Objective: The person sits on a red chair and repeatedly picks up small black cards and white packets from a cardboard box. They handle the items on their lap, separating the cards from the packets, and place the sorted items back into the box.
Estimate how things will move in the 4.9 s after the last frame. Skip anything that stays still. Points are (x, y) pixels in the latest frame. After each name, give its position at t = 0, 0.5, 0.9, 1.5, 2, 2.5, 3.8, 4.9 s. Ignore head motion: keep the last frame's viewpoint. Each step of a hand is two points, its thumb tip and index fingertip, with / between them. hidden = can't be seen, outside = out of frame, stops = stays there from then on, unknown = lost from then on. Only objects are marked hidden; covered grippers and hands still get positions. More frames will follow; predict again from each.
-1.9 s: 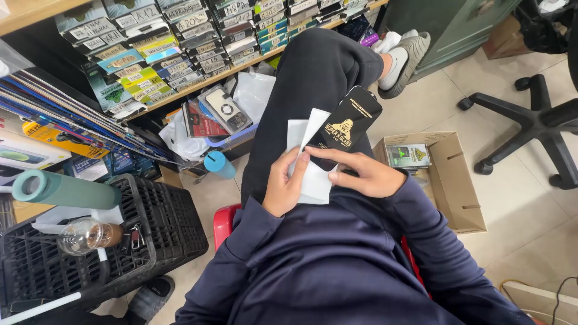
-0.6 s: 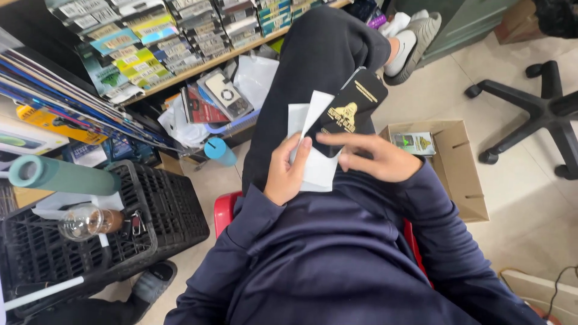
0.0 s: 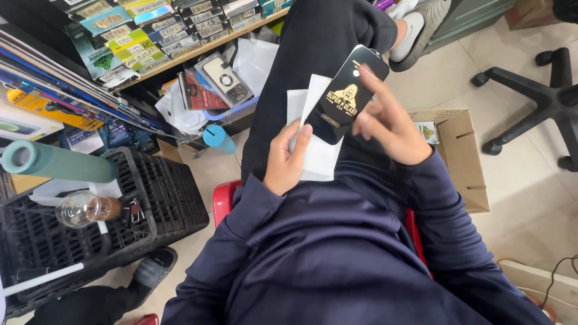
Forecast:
black glass screen protector with gold print: (347, 95) (347, 92) (346, 92) (353, 99) (357, 105) (354, 104) (347, 96) (355, 106)
left hand: (307, 128)/(317, 133) (309, 127)/(319, 128) (307, 127)/(318, 131) (312, 129)/(322, 136) (315, 131)/(327, 137) (311, 131)/(320, 139) (307, 127)/(317, 137) (317, 134)/(316, 152)
right hand: (354, 142)/(339, 114) (368, 115)/(375, 63) (362, 122)/(357, 78) (365, 120)/(376, 68) (356, 129)/(352, 89) (342, 149)/(326, 116) (370, 108)/(380, 61) (366, 105)/(383, 57)

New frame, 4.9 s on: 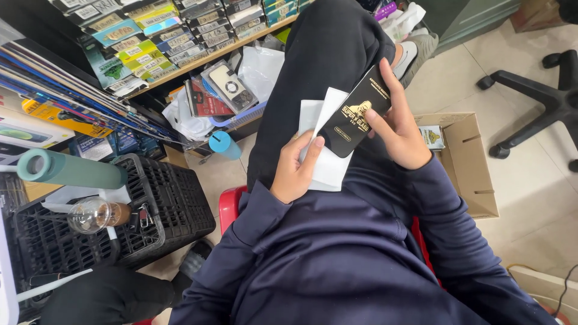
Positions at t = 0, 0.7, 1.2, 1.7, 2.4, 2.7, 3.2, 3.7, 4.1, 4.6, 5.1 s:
black glass screen protector with gold print: (357, 111) (371, 113) (384, 114) (415, 89) (412, 87) (414, 87) (396, 100) (378, 105) (384, 88) hidden hidden
white paper sleeve: (328, 156) (329, 147) (332, 153) (341, 151) (341, 150) (343, 150) (346, 152) (346, 151) (357, 138) (362, 132) (483, 124)
stack of white packets: (309, 124) (311, 125) (315, 125) (314, 124) (314, 124) (316, 124) (319, 125) (319, 125) (318, 125) (317, 125) (325, 149)
left hand: (320, 139)/(318, 157) (330, 145)/(325, 156) (327, 143)/(325, 159) (330, 144)/(326, 158) (328, 144)/(325, 157) (331, 145)/(328, 159) (333, 146)/(333, 156) (333, 147)/(335, 153) (331, 146)/(334, 154) (326, 143)/(333, 142) (322, 139)/(341, 143)
right hand: (367, 110)/(384, 63) (378, 103)/(368, 88) (394, 96)/(383, 93) (430, 90)/(422, 79) (427, 91)/(418, 77) (428, 88)/(418, 77) (407, 91)/(397, 86) (376, 109)/(390, 69) (384, 108)/(397, 70) (371, 118)/(375, 83) (493, 129)/(501, 119)

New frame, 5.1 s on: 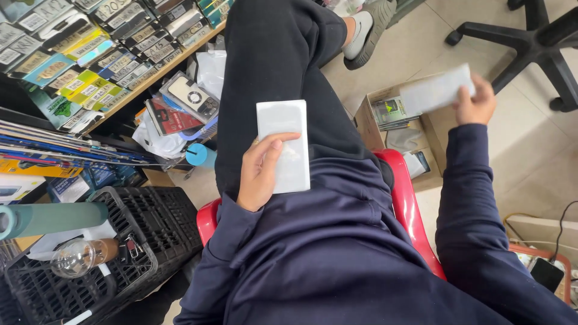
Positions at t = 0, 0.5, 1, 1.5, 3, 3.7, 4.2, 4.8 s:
white paper sleeve: (436, 90) (416, 166) (408, 171) hidden hidden hidden hidden hidden
black glass screen protector with gold print: hidden hidden hidden hidden (333, 88) (315, 105) (303, 105) (304, 102)
white paper sleeve: (283, 146) (286, 149) (285, 149) (298, 145) (299, 145) (291, 155) (288, 154) (283, 154)
stack of white packets: (283, 148) (286, 151) (286, 151) (268, 136) (271, 128) (270, 128) (262, 126) (260, 124)
left hand: (276, 139)/(299, 138) (279, 146)/(299, 141) (278, 150)/(298, 142) (290, 148)/(292, 128) (295, 147)/(295, 144) (277, 139)/(290, 141) (272, 138)/(285, 133) (271, 136)/(285, 128)
right hand: (464, 86)/(470, 75) (426, 167)/(426, 158) (419, 91)/(419, 86) (317, 108)/(308, 89) (322, 103)/(323, 115) (326, 89)/(325, 109) (301, 133)/(275, 115) (300, 151)/(273, 133)

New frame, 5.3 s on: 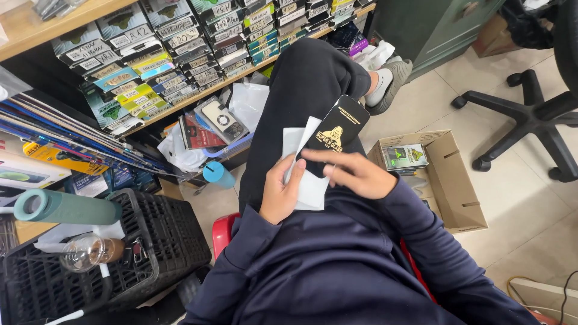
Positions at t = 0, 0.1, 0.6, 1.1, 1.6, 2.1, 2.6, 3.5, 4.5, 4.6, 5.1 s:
right hand: (329, 167)/(309, 158) (338, 146)/(325, 118) (352, 135)/(347, 103) (349, 139)/(345, 104) (344, 147)/(332, 114) (343, 146)/(337, 109) (344, 144)/(338, 108) (325, 178)/(304, 159) (323, 174)/(304, 155) (322, 174)/(303, 159) (321, 180)/(298, 156)

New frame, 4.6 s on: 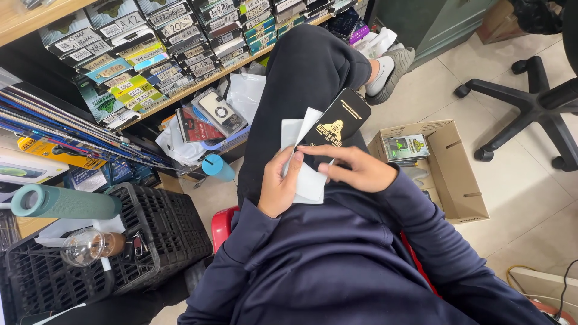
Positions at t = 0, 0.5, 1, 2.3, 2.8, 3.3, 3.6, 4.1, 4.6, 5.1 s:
black glass screen protector with gold print: (332, 129) (327, 125) (320, 121) (333, 130) (330, 129) (327, 126) (324, 125) (345, 130) (359, 121) (369, 106)
white paper sleeve: (309, 170) (307, 169) (301, 166) (308, 170) (307, 171) (307, 169) (305, 169) (313, 159) (314, 166) (321, 170)
stack of white packets: (291, 141) (285, 139) (278, 139) (290, 140) (287, 140) (285, 138) (281, 138) (290, 143) (287, 143) (296, 145)
left hand: (298, 152)/(312, 150) (292, 153)/(303, 151) (285, 154)/(296, 148) (296, 152)/(309, 148) (292, 152)/(304, 150) (289, 152)/(301, 146) (286, 153)/(297, 148) (311, 159)/(312, 161) (300, 154)/(308, 166) (313, 161)/(309, 175)
right hand: (321, 165)/(302, 150) (320, 171)/(297, 147) (322, 169)/(301, 139) (320, 171)/(300, 150) (324, 161)/(306, 136) (333, 148)/(321, 119) (332, 149)/(317, 132) (347, 128)/(338, 128) (367, 110)/(360, 122) (373, 113)/(365, 103)

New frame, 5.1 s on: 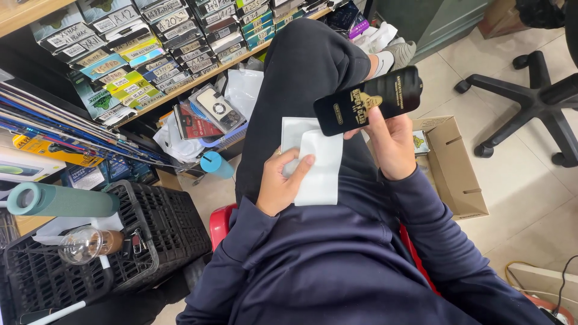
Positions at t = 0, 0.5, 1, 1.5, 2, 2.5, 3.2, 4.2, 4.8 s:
black glass screen protector with gold print: (368, 101) (376, 96) (378, 103) (370, 104) (355, 113) (356, 108) hidden hidden hidden
white paper sleeve: (319, 167) (318, 167) (320, 169) (320, 168) (325, 169) (326, 162) (319, 159) (423, 195) (418, 194)
stack of white packets: (294, 142) (292, 142) (295, 143) (293, 142) (297, 143) (295, 143) (289, 144) (301, 162) (301, 163)
left hand: (311, 157)/(307, 171) (309, 156)/(309, 168) (316, 160)/(314, 168) (312, 160)/(311, 168) (315, 160)/(315, 164) (311, 157)/(313, 160) (305, 154)/(310, 156) (308, 160)/(317, 158) (308, 161)/(317, 159)
right hand: (371, 109)/(363, 98) (377, 106)/(372, 94) (377, 110)/(371, 97) (372, 110)/(363, 102) (352, 117)/(343, 117) (346, 122)/(376, 70) (326, 151)/(318, 114) (422, 202)/(429, 190) (434, 150)/(438, 152)

